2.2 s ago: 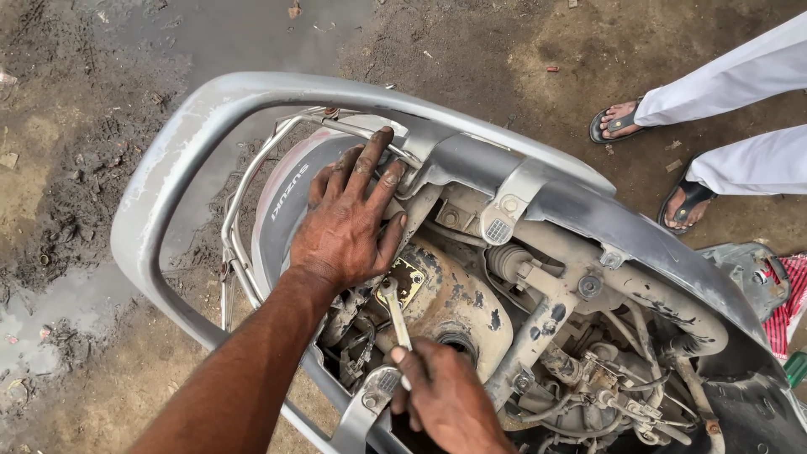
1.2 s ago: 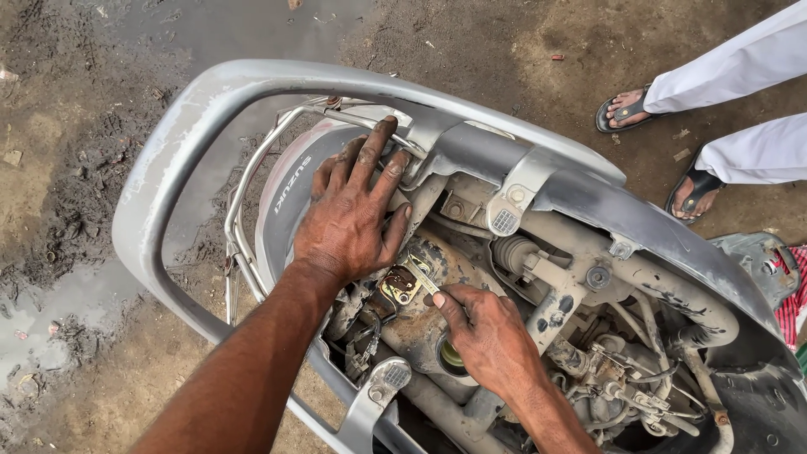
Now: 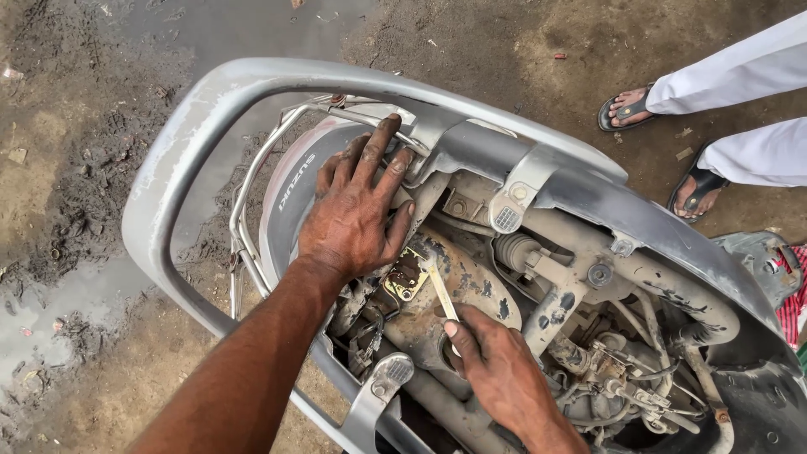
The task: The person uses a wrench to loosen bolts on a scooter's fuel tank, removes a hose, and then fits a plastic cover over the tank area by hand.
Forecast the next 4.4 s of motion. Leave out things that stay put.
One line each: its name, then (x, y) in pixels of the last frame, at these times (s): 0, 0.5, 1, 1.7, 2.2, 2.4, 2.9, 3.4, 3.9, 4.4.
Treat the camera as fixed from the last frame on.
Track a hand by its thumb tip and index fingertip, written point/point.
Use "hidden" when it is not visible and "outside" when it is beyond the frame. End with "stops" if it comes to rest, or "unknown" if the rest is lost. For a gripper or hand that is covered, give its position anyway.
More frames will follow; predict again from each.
steel open-end wrench: (446, 304) (438, 291) (390, 301) (433, 289) (427, 288) (419, 293) (394, 316) (414, 299) (394, 306) (400, 302)
right hand: (448, 323)/(449, 317) (442, 300)/(448, 305) (382, 319)/(378, 335) (439, 300)/(439, 312) (432, 299)/(440, 308) (420, 307)/(414, 316) (388, 327)/(367, 348) (415, 313)/(400, 339) (384, 320)/(372, 348) (391, 321)/(387, 349)

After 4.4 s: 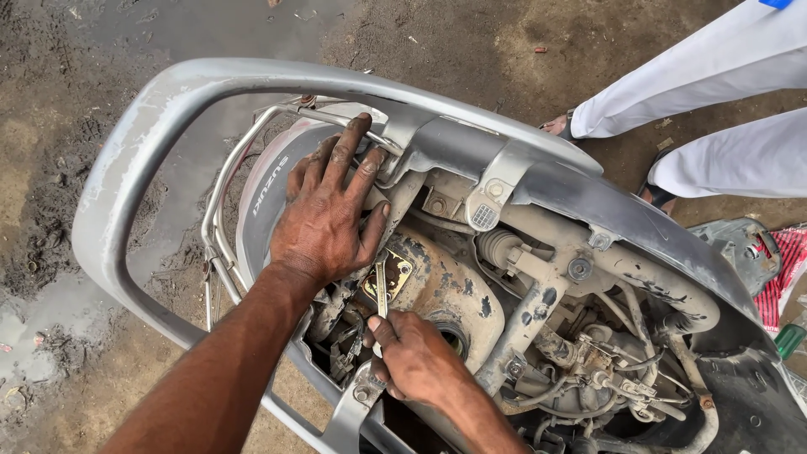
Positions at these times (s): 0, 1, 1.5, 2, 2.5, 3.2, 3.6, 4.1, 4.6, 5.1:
steel open-end wrench: (382, 303) (429, 252) (396, 303) (385, 305) (391, 300) (457, 235) (430, 273) (416, 285) (419, 278) (352, 304)
right hand: (373, 322)/(370, 351) (450, 243)/(443, 253) (399, 318)/(397, 346) (380, 322)/(377, 336) (393, 313)/(392, 340) (483, 241)/(477, 243) (451, 285)/(448, 279) (425, 299)/(424, 293) (431, 289)/(426, 293) (332, 323)/(319, 352)

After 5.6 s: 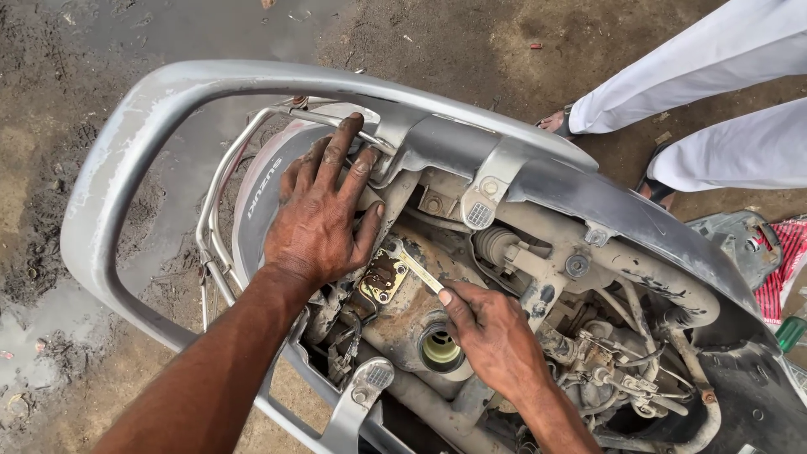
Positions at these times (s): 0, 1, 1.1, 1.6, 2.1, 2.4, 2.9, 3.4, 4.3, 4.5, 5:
steel open-end wrench: (431, 282) (355, 317) (388, 314) (416, 286) (391, 302) (359, 314) (411, 299) (411, 289) (363, 313) (391, 329) (419, 295)
right hand: (446, 298)/(443, 297) (350, 331)/(333, 353) (386, 338)/(370, 335) (424, 293)/(419, 307) (390, 319)/(376, 339) (352, 325)/(330, 352) (412, 312)/(412, 292) (419, 300)/(424, 291) (352, 322)/(336, 353) (391, 361)/(376, 366) (427, 300)/(419, 290)

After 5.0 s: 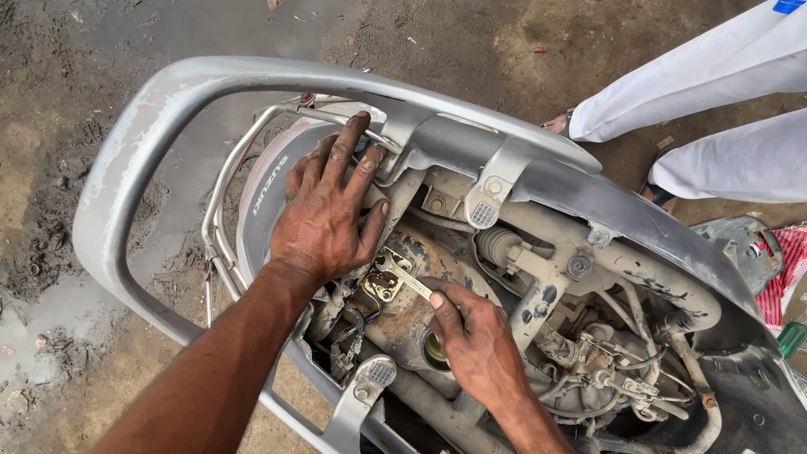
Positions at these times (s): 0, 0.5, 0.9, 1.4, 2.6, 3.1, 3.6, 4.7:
steel open-end wrench: (422, 290) (414, 286) (418, 287) (417, 284) (387, 303) (397, 325) (426, 265) (416, 262)
left hand: (380, 206)/(374, 150) (378, 209)/(374, 153) (378, 209)/(374, 153) (378, 209)/(374, 152) (378, 209)/(373, 154) (378, 207)/(374, 150) (379, 205)/(377, 148) (345, 180)/(347, 135)
right hand: (430, 295)/(422, 285) (421, 295)/(415, 276) (424, 295)/(419, 281) (423, 288)/(419, 282) (384, 315)/(368, 343) (403, 340)/(392, 366) (437, 271)/(429, 262) (427, 281)/(437, 272)

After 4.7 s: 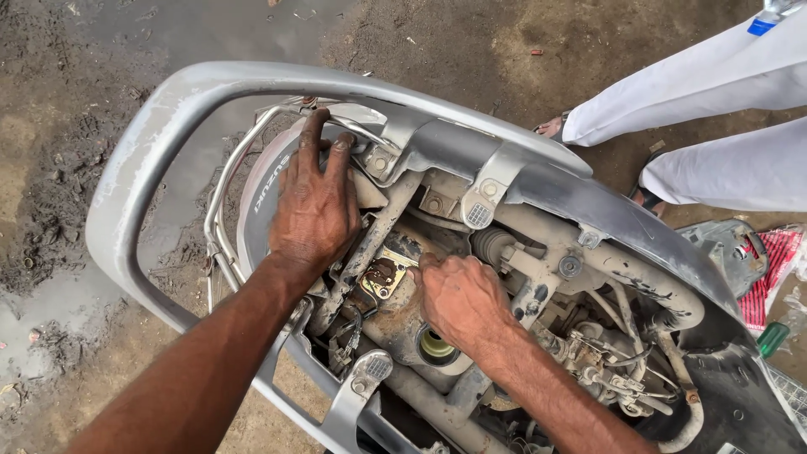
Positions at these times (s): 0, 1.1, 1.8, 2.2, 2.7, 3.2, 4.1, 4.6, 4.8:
steel open-end wrench: (411, 262) (391, 280) (415, 289) (397, 282) (367, 305) (366, 310) (353, 312) (357, 327) (351, 342)
right hand: (422, 281)/(432, 272) (395, 319)/(416, 308) (430, 330)/(435, 300) (415, 293)/(409, 281) (379, 330)/(380, 318) (367, 329)/(372, 335) (329, 363)/(370, 315) (355, 353)/(352, 324) (355, 367)/(341, 380)

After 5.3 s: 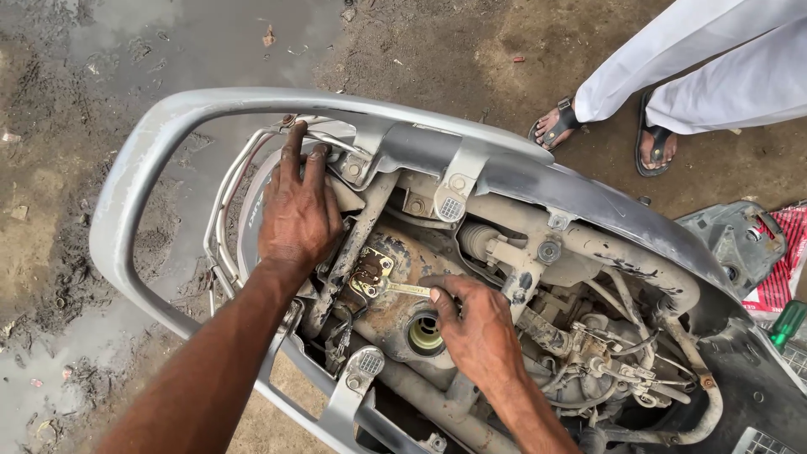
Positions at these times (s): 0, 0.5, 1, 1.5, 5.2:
steel open-end wrench: (417, 290) (387, 268) (379, 274) (383, 280) hidden
right hand: (432, 295)/(427, 282) (401, 269)/(394, 262) (394, 273)/(400, 267) (397, 283)/(401, 278) unknown

